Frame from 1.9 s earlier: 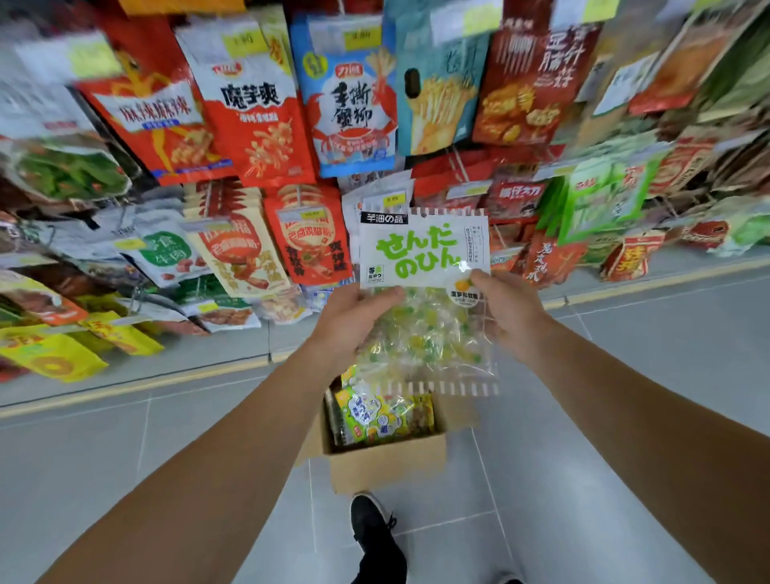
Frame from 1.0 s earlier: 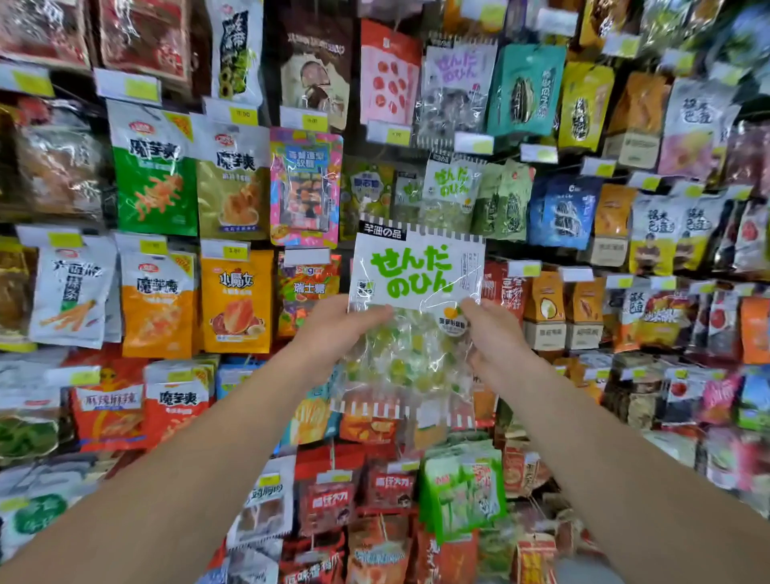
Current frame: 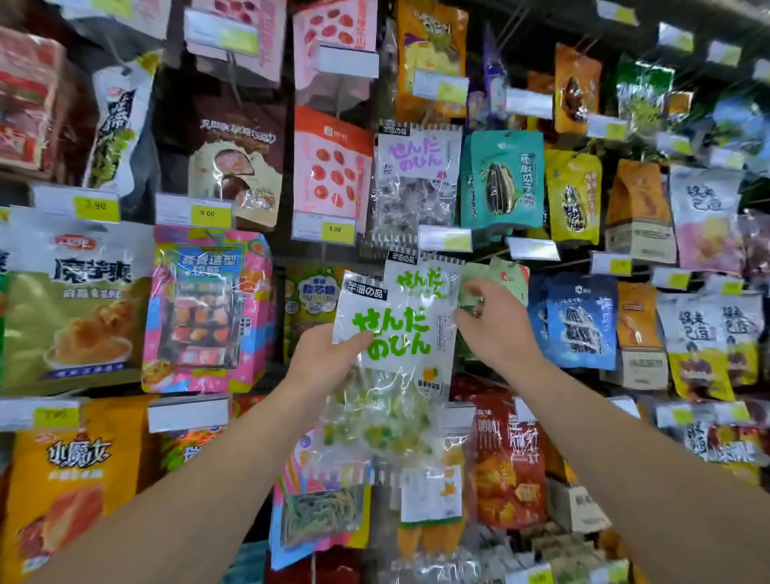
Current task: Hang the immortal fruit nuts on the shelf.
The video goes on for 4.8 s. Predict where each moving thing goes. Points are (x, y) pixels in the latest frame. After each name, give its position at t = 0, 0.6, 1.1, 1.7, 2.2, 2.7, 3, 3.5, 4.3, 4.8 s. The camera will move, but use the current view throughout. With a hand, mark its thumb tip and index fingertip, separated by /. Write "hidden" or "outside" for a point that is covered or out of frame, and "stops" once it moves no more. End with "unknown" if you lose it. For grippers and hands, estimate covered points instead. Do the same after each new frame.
white and clear candy bag with green lettering: (387, 376) (401, 345) (404, 334) (410, 322) (399, 327) (406, 317) (406, 319) (427, 320) (427, 320) hidden
white and yellow flip-up price tag: (445, 238) (445, 235) (452, 223) (448, 226) (443, 238) (445, 237) (445, 237) (445, 237) hidden hidden
left hand: (369, 330)/(374, 331) (406, 290)/(410, 296) (412, 279)/(413, 286) (414, 268)/(405, 279) (415, 273)/(409, 287) (407, 330)/(388, 318) (380, 320)/(387, 333) (369, 348)/(368, 347) outside unknown
right hand: (455, 308)/(464, 282) (467, 249)/(448, 224) (463, 224)/(450, 224) (463, 226)/(450, 223) (461, 249)/(453, 224) (426, 338)/(431, 296) (418, 339)/(420, 296) (410, 372)/(414, 325) outside unknown

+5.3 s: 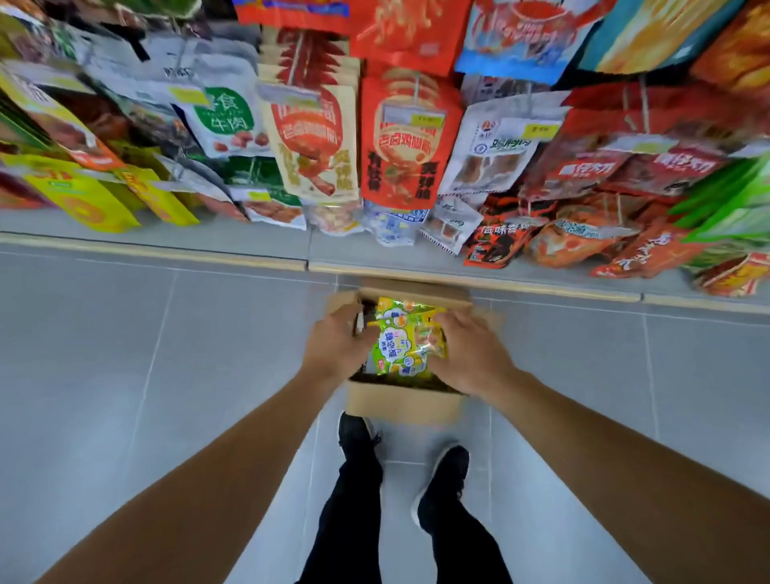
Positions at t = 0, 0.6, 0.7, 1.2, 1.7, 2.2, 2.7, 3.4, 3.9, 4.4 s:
white and clear candy bag with green lettering: (361, 323) (361, 323) (361, 323) (360, 333) (389, 334) (406, 318) (442, 281) (571, 301) hidden hidden
left hand: (375, 327)/(366, 307) (355, 360)/(350, 354) (352, 362)/(347, 357) (350, 373)/(345, 363) (376, 370)/(373, 342) (388, 343)/(394, 345) (402, 307)/(383, 302) (509, 260)/(530, 285) unknown
right hand: (430, 357)/(436, 316) (387, 371)/(393, 356) (378, 369)/(385, 358) (360, 351)/(364, 361) (401, 350)/(396, 352) (433, 322)/(432, 331) (445, 293)/(446, 294) (640, 293)/(625, 289) unknown

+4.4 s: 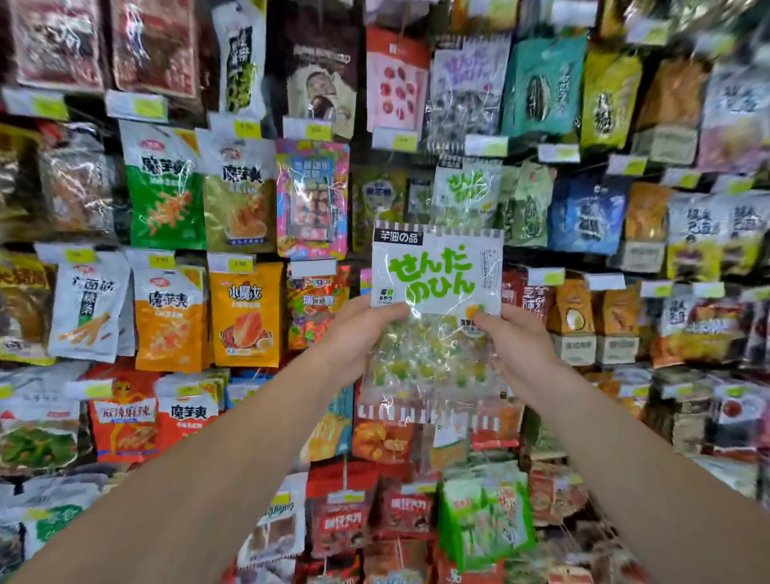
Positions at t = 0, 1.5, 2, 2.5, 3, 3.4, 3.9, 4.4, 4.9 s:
white and clear candy bag with green lettering: (434, 325) (464, 216) (471, 213) (471, 211) (467, 207) (457, 213) stops
left hand: (408, 311)/(413, 304) (454, 182)/(450, 193) (455, 179)/(454, 184) (453, 205)/(440, 202) (419, 226)/(414, 224) (388, 309)/(386, 298) (301, 505)/(297, 475) outside outside
right hand: (468, 308)/(471, 308) (490, 137)/(479, 135) (491, 141)/(479, 138) (466, 222)/(467, 187) (455, 239)/(458, 207) (429, 319)/(429, 287) (347, 532)/(355, 475) outside outside

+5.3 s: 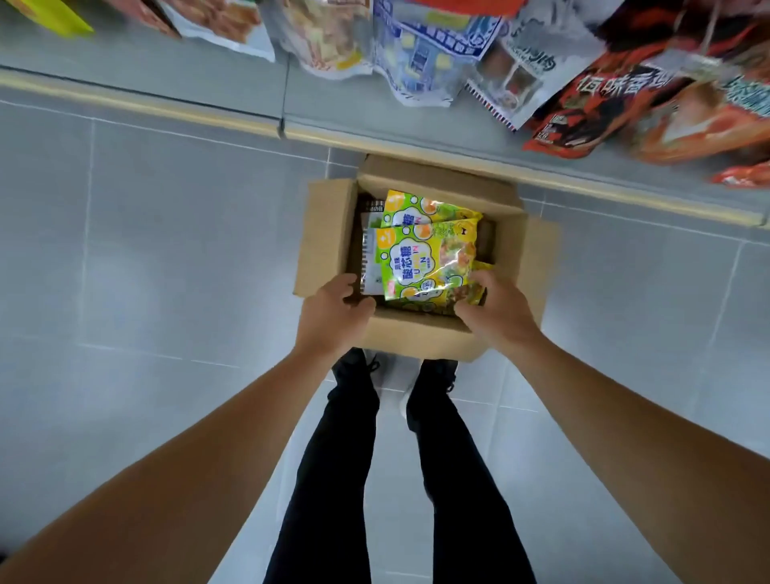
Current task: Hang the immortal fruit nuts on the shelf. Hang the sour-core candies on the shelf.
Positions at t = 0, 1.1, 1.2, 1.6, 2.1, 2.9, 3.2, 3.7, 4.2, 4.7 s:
green and yellow sour-core candy bag: (426, 259) (427, 257) (435, 256) (441, 259) (544, 214) hidden hidden hidden hidden hidden
left hand: (366, 299)/(358, 274) (395, 258)/(394, 259) (402, 251)/(403, 254) (420, 244)/(413, 224) (483, 260)/(472, 228) unknown
right hand: (460, 307)/(469, 275) (449, 273)/(471, 249) (450, 264)/(474, 227) (463, 262)/(465, 269) (615, 222)/(609, 225) unknown

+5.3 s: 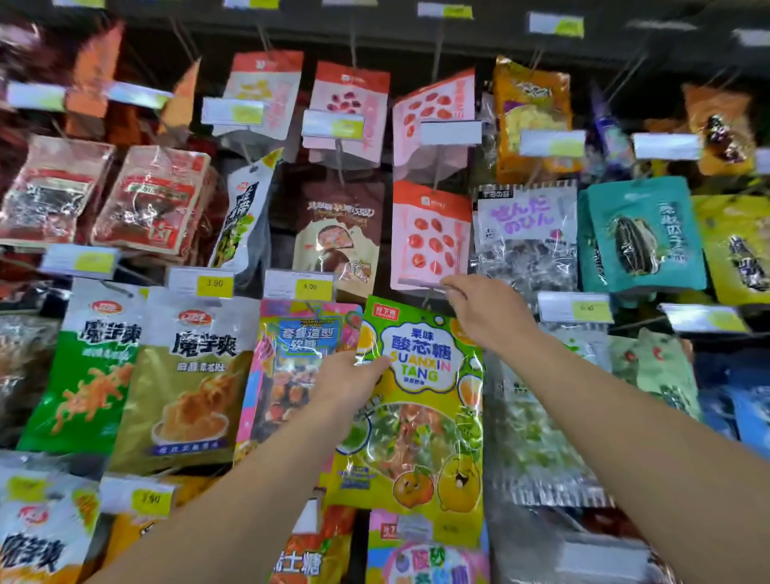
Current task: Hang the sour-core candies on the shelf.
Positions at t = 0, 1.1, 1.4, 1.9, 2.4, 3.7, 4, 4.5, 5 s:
green and yellow sour-core candy bag: (413, 415) (423, 409) (417, 409) (421, 401) (402, 395) stops
white and yellow flip-up price tag: (423, 284) (429, 298) stops
left hand: (389, 349)/(380, 361) (397, 353)/(380, 365) (387, 366)/(385, 371) (377, 390)/(360, 370) (310, 455)/(311, 429) unknown
right hand: (449, 288)/(440, 282) (458, 311)/(460, 284) (418, 406)/(422, 355) (410, 407)/(416, 363) (377, 496)/(405, 442) unknown

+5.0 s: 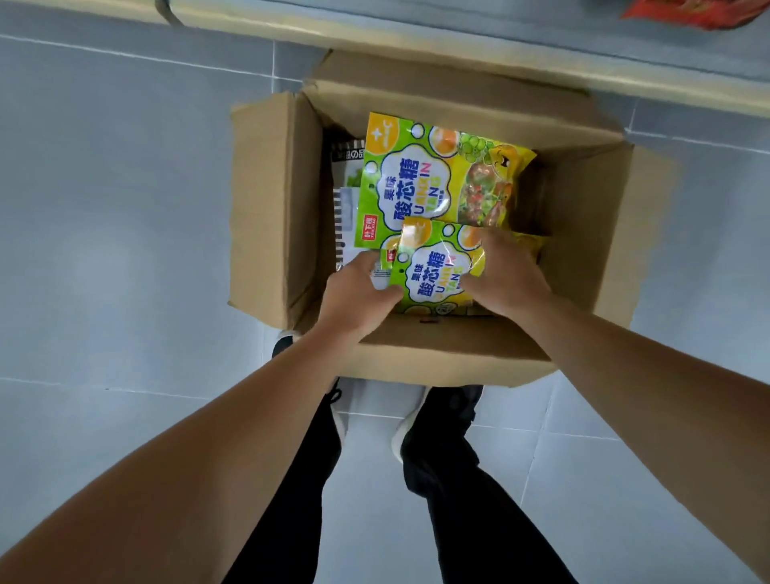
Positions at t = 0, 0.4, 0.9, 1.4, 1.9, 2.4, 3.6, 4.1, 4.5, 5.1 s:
green and yellow sour-core candy bag: (457, 267) (459, 275) (463, 225) hidden hidden hidden hidden hidden hidden hidden
left hand: (397, 285)/(385, 260) (412, 274)/(405, 284) (372, 220)/(295, 178) unknown
right hand: (464, 278)/(475, 230) (490, 257)/(493, 231) (533, 241)/(534, 240) unknown

